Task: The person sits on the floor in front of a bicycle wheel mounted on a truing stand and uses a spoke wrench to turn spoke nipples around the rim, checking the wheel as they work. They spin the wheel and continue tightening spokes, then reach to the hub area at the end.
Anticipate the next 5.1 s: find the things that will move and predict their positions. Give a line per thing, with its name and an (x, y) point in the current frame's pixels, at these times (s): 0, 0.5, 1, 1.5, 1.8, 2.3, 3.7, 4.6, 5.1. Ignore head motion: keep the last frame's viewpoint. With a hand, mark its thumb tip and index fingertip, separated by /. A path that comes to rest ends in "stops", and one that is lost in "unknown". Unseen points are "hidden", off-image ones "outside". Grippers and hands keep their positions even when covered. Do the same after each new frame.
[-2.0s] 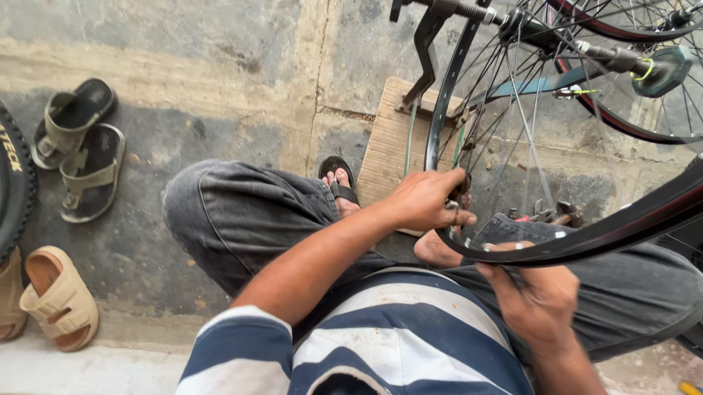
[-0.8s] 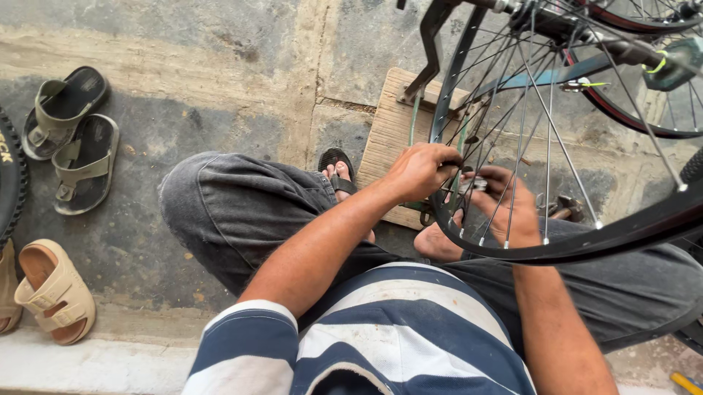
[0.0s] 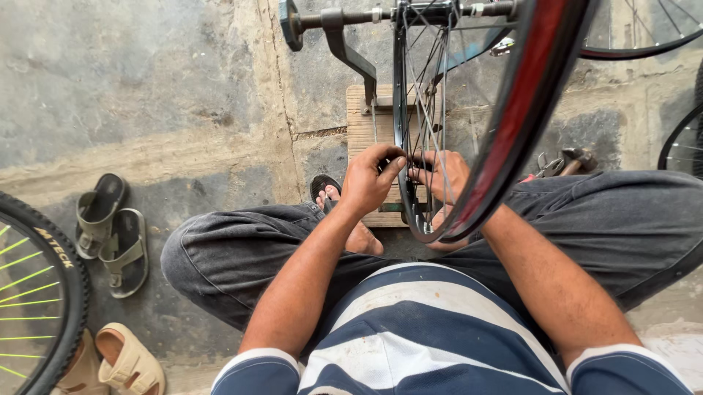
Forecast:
black spoked bicycle wheel with red rim strip: (461, 38) (449, 35) (446, 38) (449, 45) (448, 47) (450, 49) (448, 11) stops
small round metal spoke wrench: (415, 168) (410, 167) (437, 146) (434, 148) (436, 150) (424, 172) (412, 175) (417, 183) (421, 187)
left hand: (403, 160)/(401, 153) (395, 184)/(393, 176) (446, 247)/(432, 203) (410, 237)/(408, 215) (409, 232)/(409, 212) (411, 239)/(412, 220) (389, 192)/(394, 179) (421, 174)/(409, 154) (420, 192)/(420, 186)
right hand: (407, 172)/(410, 162) (407, 176)/(408, 159) (428, 154)/(425, 143) (441, 148)/(440, 140) (437, 149)/(438, 139) (425, 169)/(420, 158) (403, 174)/(412, 163) (411, 185)/(415, 141) (407, 191)/(406, 158)

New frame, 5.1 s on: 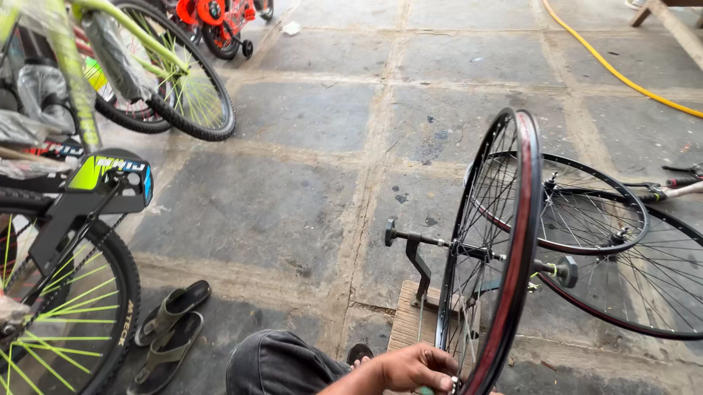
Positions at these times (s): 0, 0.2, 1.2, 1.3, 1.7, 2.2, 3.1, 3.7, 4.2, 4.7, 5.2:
black spoked bicycle wheel with red rim strip: (489, 252) (486, 253) (472, 259) (467, 260) (445, 256) (473, 268) (492, 262) (461, 254) (445, 254) (461, 260) (455, 257)
small round metal spoke wrench: (454, 383) hidden hidden hidden hidden hidden outside hidden hidden hidden hidden
left hand: (452, 387)/(452, 382) (461, 387)/(452, 357) (419, 355)/(420, 344) (421, 348)/(421, 338) (432, 368)/(427, 353) (437, 382)/(449, 369) outside (422, 359)/(423, 362) (428, 372)/(425, 361) (432, 363)/(437, 356) (430, 388)/(431, 383)
right hand: (439, 385)/(443, 353) (447, 389)/(447, 361) outside (447, 390)/(437, 377) (438, 376)/(439, 356) outside/(460, 386) outside outside/(448, 388) (448, 378)/(445, 366) (448, 382)/(445, 372) outside

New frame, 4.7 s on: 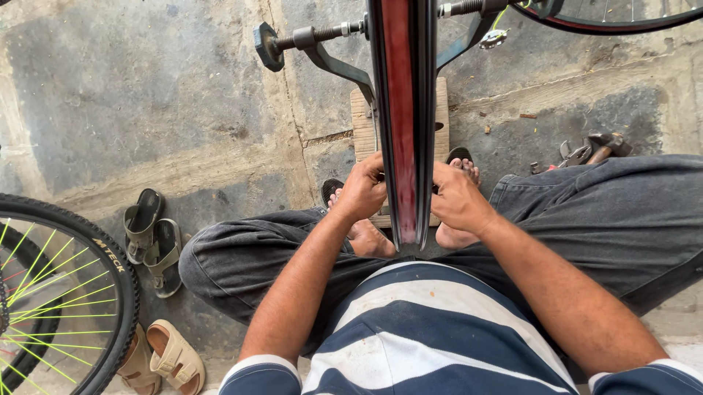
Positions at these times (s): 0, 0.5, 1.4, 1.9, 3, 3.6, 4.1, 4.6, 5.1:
black spoked bicycle wheel with red rim strip: (402, 38) (393, 37) (433, 26) (436, 31) (451, 33) (419, 41) (438, 28) (436, 29) outside
small round metal spoke wrench: hidden hidden (416, 207) (410, 185) (420, 174) (443, 147) (446, 147) (445, 154) (441, 171)
left hand: (397, 176)/(402, 167) (402, 197)/(404, 191) (427, 217)/(429, 190) (414, 194)/(410, 178) (415, 240)/(413, 215) (434, 259)/(417, 234) (414, 241)/(408, 219) (412, 240)/(411, 224) (429, 163)/(428, 150)
right hand: (417, 188)/(413, 179) (426, 215)/(429, 202) (415, 247)/(418, 233) (426, 216)/(411, 187) (410, 187)/(419, 165) (433, 157)/(442, 133) (435, 157)/(444, 135) (439, 167)/(448, 147) (444, 183)/(442, 165)

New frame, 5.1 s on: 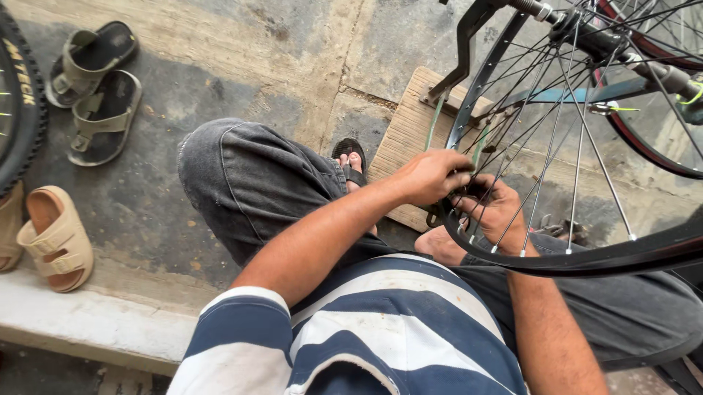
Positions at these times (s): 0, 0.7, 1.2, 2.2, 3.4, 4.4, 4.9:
small round metal spoke wrench: (461, 189) (467, 213) (474, 212) (481, 227) (464, 202) (467, 200) (461, 206)
left hand: (468, 179)/(470, 166) (472, 225)/(484, 211) (491, 232)/(491, 206) (476, 235)/(499, 235) (474, 214)/(470, 197) (476, 208)/(474, 191) (474, 162)/(480, 146)
right hand: (459, 200)/(464, 184) (472, 253)/(480, 243) (467, 250)/(473, 242) (488, 261)/(497, 256) (485, 261)/(501, 253) (468, 251)/(476, 241) (464, 219)/(468, 202)

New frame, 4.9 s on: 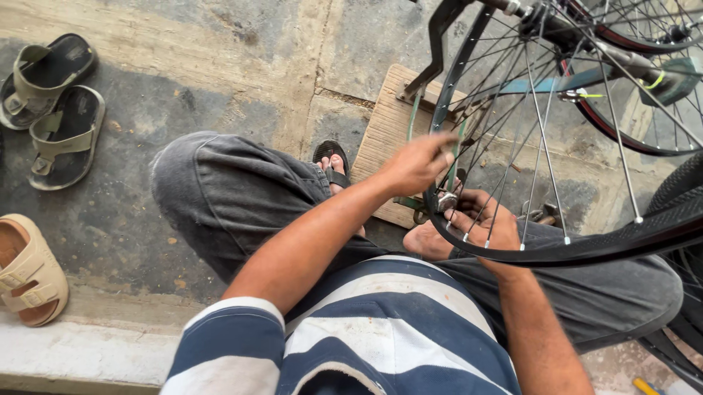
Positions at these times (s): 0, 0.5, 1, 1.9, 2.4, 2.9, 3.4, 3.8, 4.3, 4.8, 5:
black spoked bicycle wheel with red rim strip: (560, 42) (561, 45) (560, 43) (558, 40) (560, 43) (554, 44) (552, 42) (543, 58) (541, 58) (563, 64) (552, 62)
small round metal spoke wrench: (446, 201) (452, 196) (449, 192) (450, 195) (449, 207) (445, 190) (442, 175) (428, 168) (425, 173) (462, 159) (458, 167)
left hand: (455, 156)/(459, 140) (458, 174)/(467, 161) (450, 201)/(451, 183) (464, 210)/(459, 187) (448, 223)/(456, 204) (410, 186)/(419, 175) (427, 238)/(433, 217) (418, 237)/(427, 218) (421, 237)/(429, 216) (436, 249)/(444, 231) (422, 237)/(427, 221)
right hand: (450, 214)/(452, 196) (454, 196)/(453, 183) (448, 206)/(447, 198) (442, 230)/(448, 223) (468, 243)/(462, 229) (427, 189)/(423, 171) (447, 175)/(445, 161) (420, 179)/(422, 166) (411, 175)/(428, 176) (469, 167)/(465, 154) (460, 177)/(450, 164)

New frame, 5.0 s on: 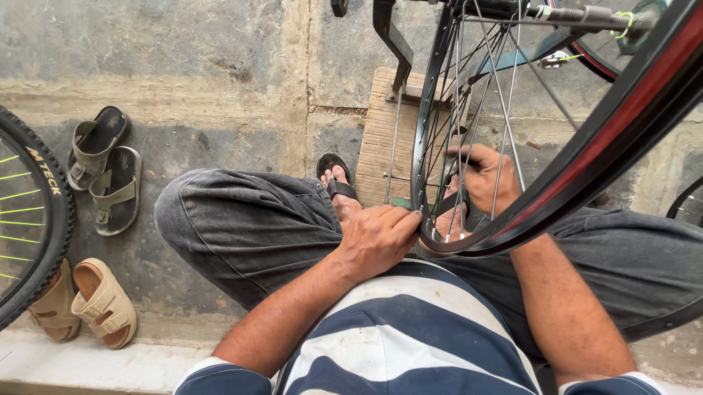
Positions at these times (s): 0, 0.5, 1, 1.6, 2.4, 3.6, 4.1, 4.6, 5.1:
small round metal spoke wrench: (457, 157) (425, 171) (424, 170) (423, 169) (422, 168) (435, 159) (464, 154) stops
left hand: (417, 234)/(418, 217) (417, 238)/(421, 217) (417, 236)/(421, 217) (476, 256)/(480, 224) (418, 238)/(416, 224) (429, 253)/(421, 225) (422, 242)/(424, 228) (416, 239)/(418, 218) (455, 271)/(445, 225)
right hand: (461, 166)/(447, 155) (434, 171)/(423, 158) (413, 177)/(425, 166) (446, 217)/(428, 201) (426, 172)/(420, 157) (440, 167)/(441, 154) (472, 158)/(458, 144) (474, 154)/(463, 139) (471, 153)/(462, 140)

